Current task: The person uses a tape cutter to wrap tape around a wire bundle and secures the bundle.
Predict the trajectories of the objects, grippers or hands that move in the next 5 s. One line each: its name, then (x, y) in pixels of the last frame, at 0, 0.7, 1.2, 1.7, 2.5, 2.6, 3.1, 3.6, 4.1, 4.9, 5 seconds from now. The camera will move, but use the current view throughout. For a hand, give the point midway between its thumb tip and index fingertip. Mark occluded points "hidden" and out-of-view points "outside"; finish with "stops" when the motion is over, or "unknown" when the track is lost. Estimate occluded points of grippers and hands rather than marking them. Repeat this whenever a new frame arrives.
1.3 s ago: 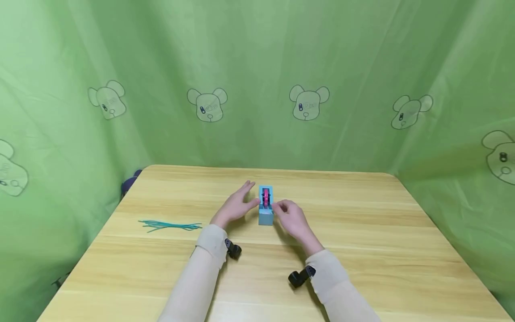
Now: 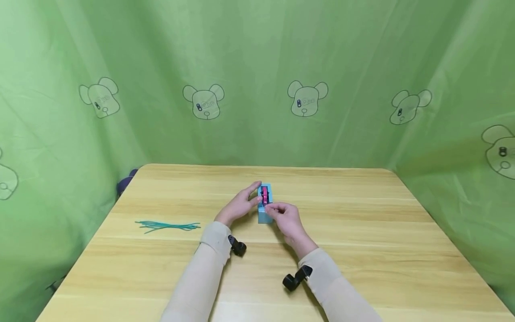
strip of clear tape: hidden (266, 204) (265, 205) (266, 205) (267, 209) (267, 209) (267, 210) (265, 213) (266, 215) stops
right hand: (278, 207) (277, 205) (278, 206) (279, 208) (278, 215) (278, 215) (279, 220) (277, 223) (278, 226) (278, 230) (279, 231)

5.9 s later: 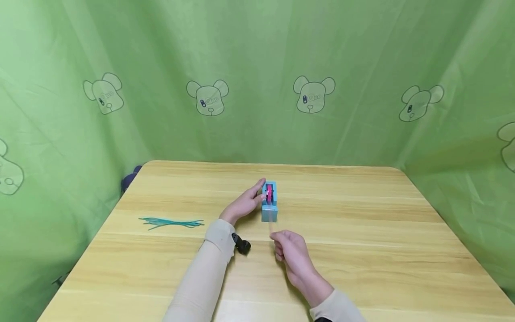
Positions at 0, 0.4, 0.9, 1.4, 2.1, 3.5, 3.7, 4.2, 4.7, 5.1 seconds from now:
left hand: (277, 186) (277, 186) (277, 186) (278, 185) (277, 187) (267, 195) (264, 196) (251, 197) (242, 198) (231, 200)

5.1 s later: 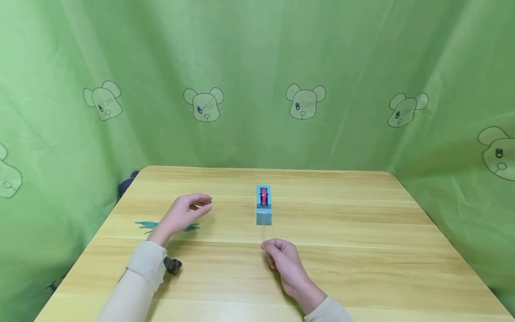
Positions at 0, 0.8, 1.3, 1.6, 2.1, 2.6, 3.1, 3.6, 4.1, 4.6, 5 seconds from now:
bundle of teal wires: (156, 225) (156, 225) (156, 225) (156, 225) (156, 225) (156, 225) (156, 225) (168, 225) (169, 224) (171, 222) (167, 219)
left hand: (225, 203) (205, 205) (193, 211) (189, 212) (186, 218) (184, 220) stops

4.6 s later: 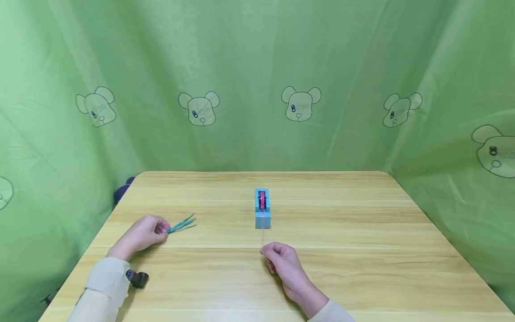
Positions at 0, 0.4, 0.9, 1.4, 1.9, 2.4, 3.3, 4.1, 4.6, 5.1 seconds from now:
bundle of teal wires: (169, 231) (166, 228) (165, 227) (166, 224) (170, 226) (178, 227) (194, 230) (204, 231) (212, 233) (219, 234)
left hand: (182, 232) (180, 229) (179, 226) (180, 224) (184, 226) (192, 227) (206, 230) (216, 230) (224, 233) (230, 233)

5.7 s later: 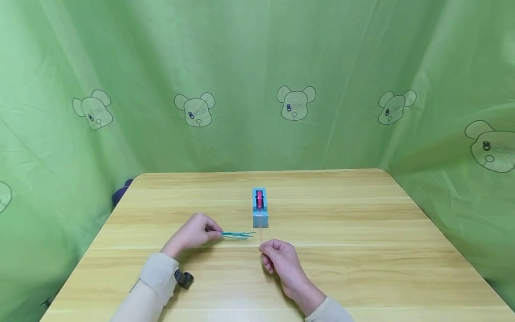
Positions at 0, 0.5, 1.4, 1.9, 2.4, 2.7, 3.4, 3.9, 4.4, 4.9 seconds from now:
bundle of teal wires: (224, 234) (228, 235) (236, 236) (241, 238) (245, 238) (248, 239) (256, 238) (258, 238) stops
left hand: (235, 234) (239, 235) (247, 236) (252, 237) (256, 238) (259, 238) (266, 239) (268, 240) stops

